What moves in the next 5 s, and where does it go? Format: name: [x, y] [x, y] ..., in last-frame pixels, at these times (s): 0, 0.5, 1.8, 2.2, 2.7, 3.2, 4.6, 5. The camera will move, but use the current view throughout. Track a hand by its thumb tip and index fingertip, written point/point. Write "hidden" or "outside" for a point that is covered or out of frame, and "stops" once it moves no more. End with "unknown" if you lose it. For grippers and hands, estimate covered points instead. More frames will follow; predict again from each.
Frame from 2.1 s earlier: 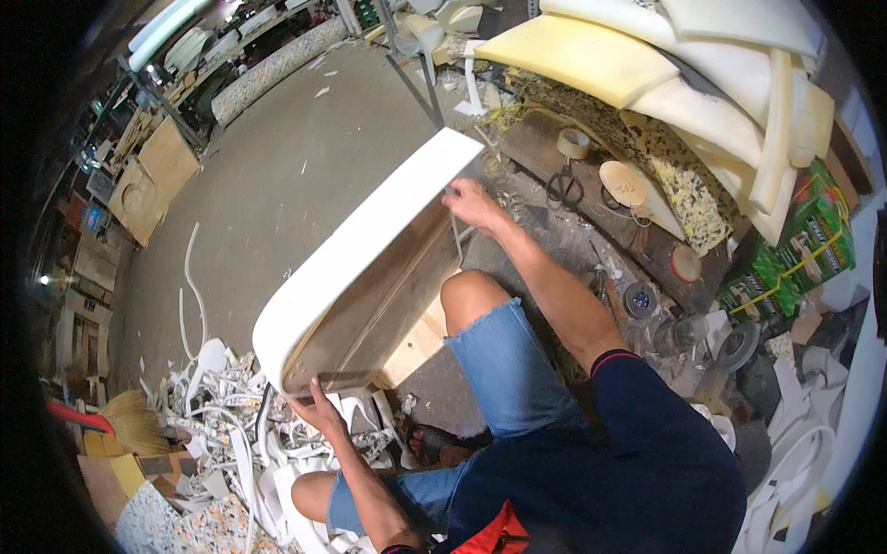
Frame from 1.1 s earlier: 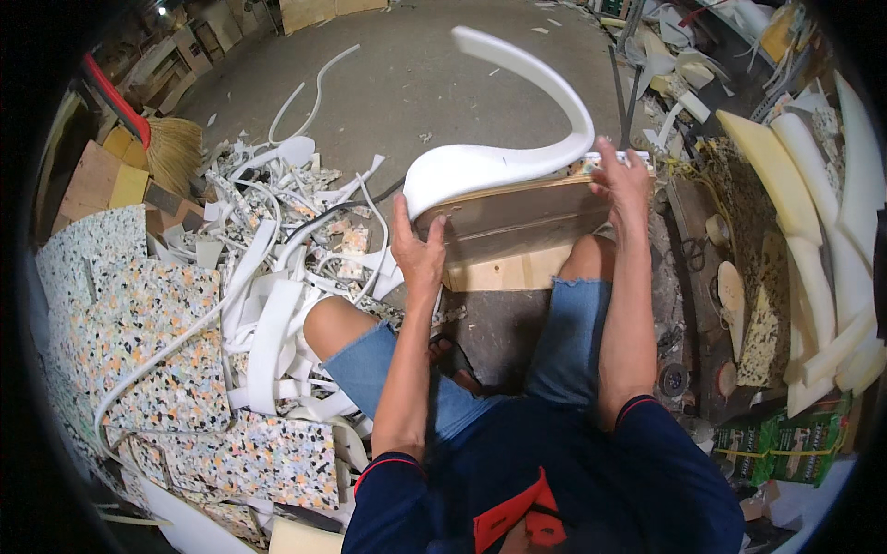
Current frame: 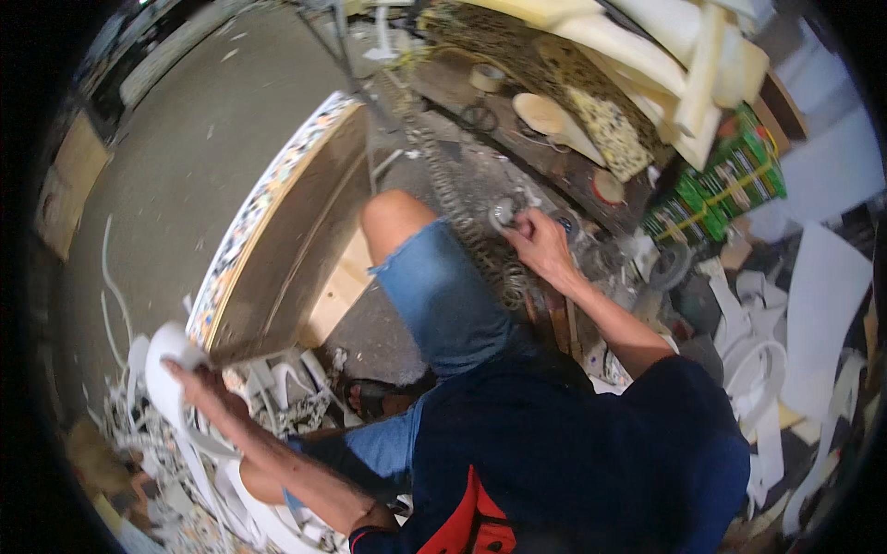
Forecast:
foam-padded wooden seat panel: [288, 235] [285, 241] [252, 284] [257, 279] [271, 259] [285, 253] [301, 249] [296, 244]
long white foam strip: [169, 367] [181, 366] [210, 399] [207, 397] [203, 398] [202, 396] [195, 397] [195, 390]
metal glue spray gun: [507, 217] [516, 211] [250, 398] [243, 400] [278, 349] [317, 281] [429, 143] [410, 165]
left hand: [171, 360]/[181, 347] [174, 376]/[183, 355] [214, 387]/[225, 356] [212, 391]/[221, 359] [210, 394]/[214, 369] [206, 399]/[208, 376] [198, 419]/[212, 403] [195, 403]/[199, 381]
right hand: [503, 242]/[516, 228] [512, 220]/[531, 217] [261, 393]/[274, 373] [253, 387]/[274, 380] [281, 306]/[317, 320] [326, 239]/[358, 265] [422, 97]/[444, 132] [422, 102]/[437, 139]

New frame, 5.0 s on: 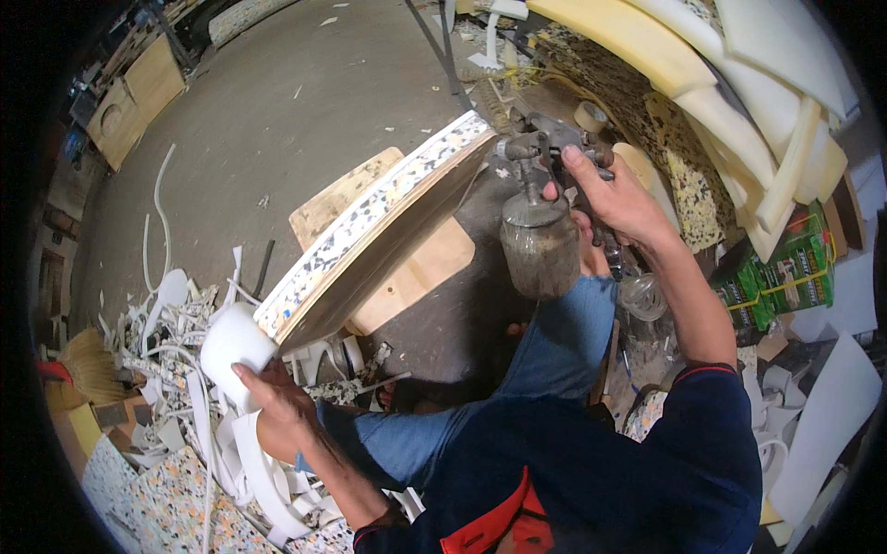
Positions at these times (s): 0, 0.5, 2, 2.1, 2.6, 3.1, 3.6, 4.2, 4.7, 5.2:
foam-padded wooden seat panel: [377, 238] [365, 249] [377, 243] [371, 252] [376, 244] [352, 268] [366, 272] [383, 251] [400, 233] [414, 219]
long white foam strip: [233, 353] [238, 345] [238, 350] [238, 351] [234, 364] [262, 270] [354, 187] [377, 188] [401, 178] [402, 168]
metal glue spray gun: [539, 215] [452, 291] [589, 232] [593, 227] [585, 234] stops
left hand: [232, 368]/[239, 344] [237, 364]/[242, 335] [324, 355]/[287, 340] [326, 354]/[283, 335] [325, 345]/[278, 332] [323, 344]/[255, 331] [322, 348]/[256, 331] [319, 340]/[268, 296] [314, 320]/[269, 279] [312, 320]/[279, 272]
right hand: [559, 150]/[558, 186] [459, 251]/[465, 271] [588, 232]/[609, 228] [586, 239]/[609, 232] [316, 413]/[266, 374] [222, 131]/[212, 85] [481, 25]/[486, 13] [487, 71]/[493, 63] [530, 49]/[523, 39] [480, 68]/[500, 74]

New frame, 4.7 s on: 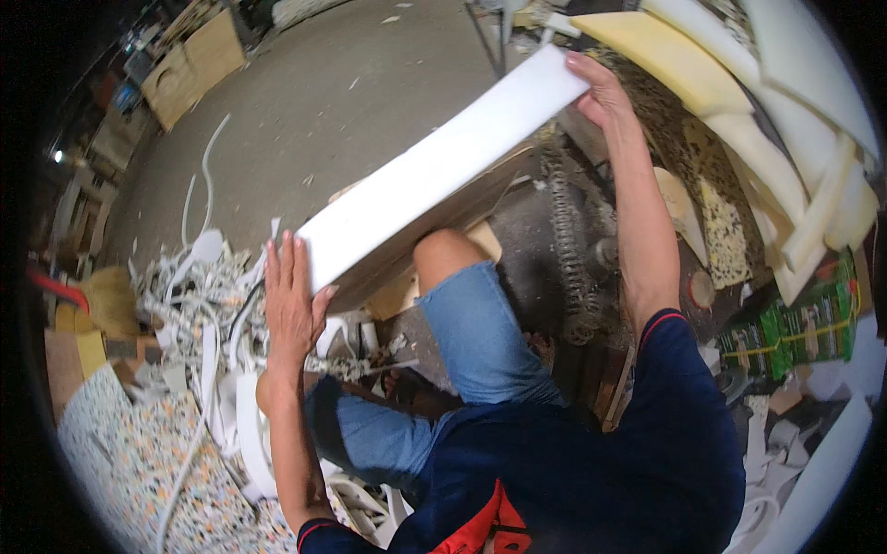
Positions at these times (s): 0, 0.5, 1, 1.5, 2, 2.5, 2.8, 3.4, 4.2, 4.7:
foam-padded wooden seat panel: [423, 222] [439, 211] [439, 209] [438, 207] [438, 214] [414, 226] [432, 217] [444, 207] [383, 249] [387, 245]
long white foam strip: [430, 169] [434, 161] [423, 155] [441, 157] [422, 170] [393, 182] [411, 175] [452, 155] [366, 221] [373, 214]
right hand: [565, 61]/[562, 52] [520, 77]/[541, 86] [555, 46]/[565, 55] [542, 74]/[553, 88] [517, 100]/[525, 116] [484, 126]/[482, 141] [501, 121]/[497, 136] [524, 94]/[537, 107] [407, 203]/[416, 141] [304, 345]/[278, 273]

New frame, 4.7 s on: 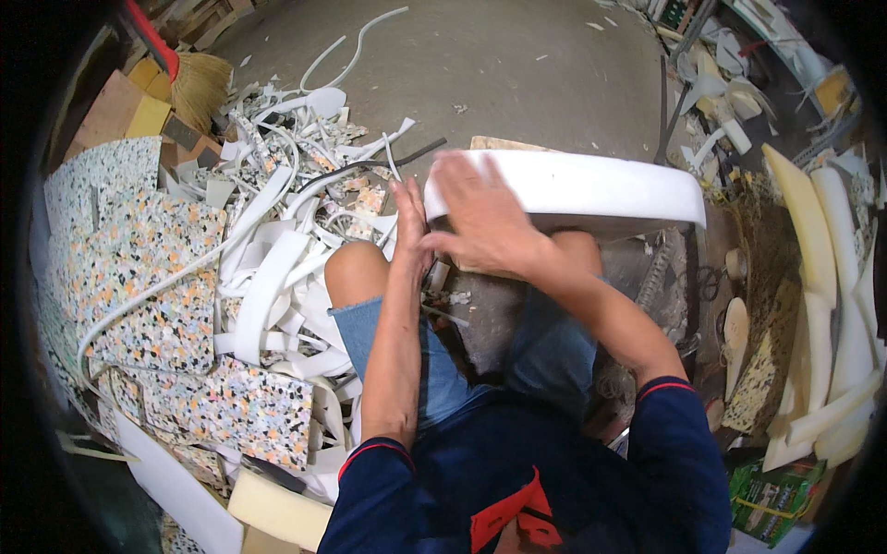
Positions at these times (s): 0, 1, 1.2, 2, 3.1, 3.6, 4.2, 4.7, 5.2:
foam-padded wooden seat panel: [554, 215] [584, 214] [560, 201] [478, 158] [587, 213] [603, 210] [582, 207] [583, 222] [581, 228]
long white foam strip: [561, 183] [600, 164] [570, 136] [547, 96] [597, 179] [613, 165] [601, 147] [603, 180] [611, 179]
left hand: [396, 181]/[430, 177] [512, 201]/[531, 148] [450, 186]/[462, 135] [357, 159]/[327, 120] [524, 226]/[518, 161] [499, 206]/[516, 157] [497, 146]/[480, 111] [523, 159]/[508, 140] [532, 137]/[521, 133]
right hand: [425, 246]/[444, 166] [702, 210]/[705, 212] [681, 248]/[667, 258] [642, 136]/[614, 147] [697, 178]/[684, 178] [705, 291]/[698, 285] [568, 454]/[570, 461] [556, 478]/[560, 483] [576, 489]/[579, 491]

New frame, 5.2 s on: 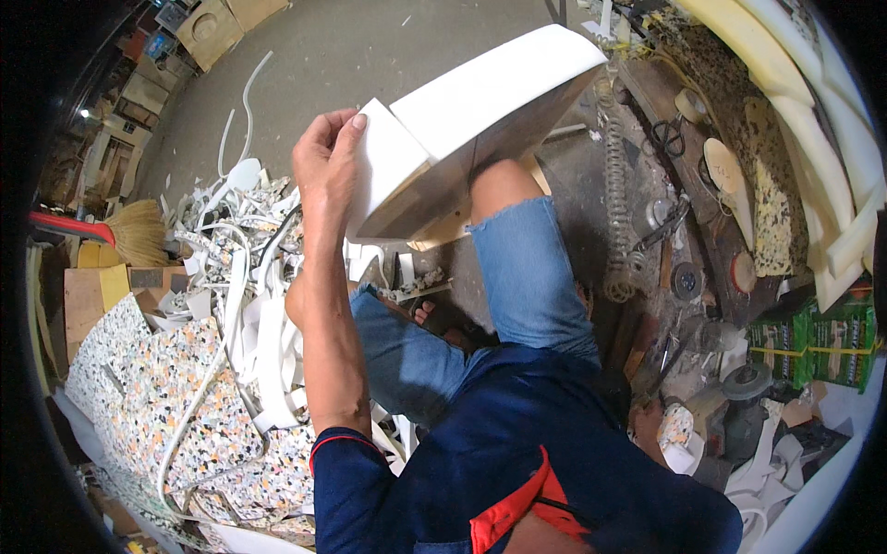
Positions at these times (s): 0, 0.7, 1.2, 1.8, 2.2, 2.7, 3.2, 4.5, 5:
long white foam strip: [464, 100] [468, 101] [467, 100] [469, 99] [469, 96] [470, 96] [471, 94] [476, 94] [487, 95]
long knife with wooden handle: hidden [491, 240] [478, 224] [473, 217] [472, 215] [470, 212] [470, 211] [667, 252] hidden
left hand: [358, 118]/[355, 119] [378, 122]/[365, 119] [383, 121]/[372, 121] [382, 121]/[372, 118] [380, 120]/[371, 120] [378, 118]/[370, 118] [376, 119]/[367, 118] [180, 277]/[147, 308] [340, 208]/[300, 206]
right hand: [641, 402]/[646, 403] [532, 321]/[531, 259] [527, 306]/[516, 249] [519, 293]/[507, 236] [518, 295]/[505, 238] [519, 292]/[505, 236] [520, 294]/[507, 239] [648, 270]/[679, 262] [669, 214]/[684, 223]

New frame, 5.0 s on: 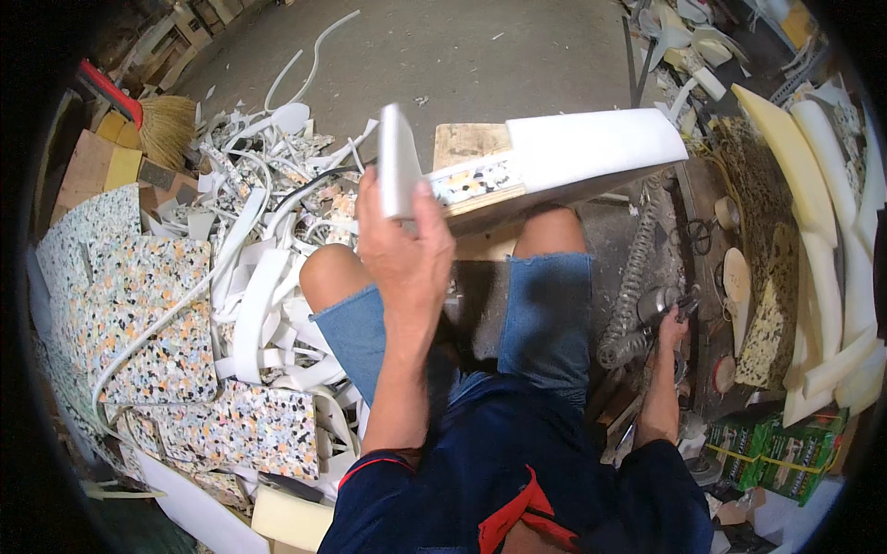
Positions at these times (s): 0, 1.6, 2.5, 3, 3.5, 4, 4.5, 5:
foam-padded wooden seat panel: [534, 183] [529, 195] [529, 188] [532, 186] [530, 188] [523, 188] [537, 213] [530, 213]
long white foam strip: [582, 145] [398, 218] [389, 206] [388, 208] [387, 210] [384, 208] [365, 231] [373, 222]
metal glue spray gun: [665, 305] [463, 313] [513, 302] [537, 302] [546, 300] [524, 325] [753, 377] [718, 324]
left hand: [421, 192]/[378, 172] [361, 240]/[380, 212] [361, 230]/[379, 203] [361, 230]/[378, 203] [359, 232]/[378, 205] [358, 233]/[375, 204] [355, 269]/[373, 224] [339, 245]/[336, 212]
right hand: [675, 302]/[684, 315] [477, 336]/[491, 321] [528, 322]/[539, 310] [545, 327]/[566, 301] [560, 321]/[568, 302] [567, 358]/[567, 356] [739, 373]/[734, 362] [670, 330]/[683, 328]

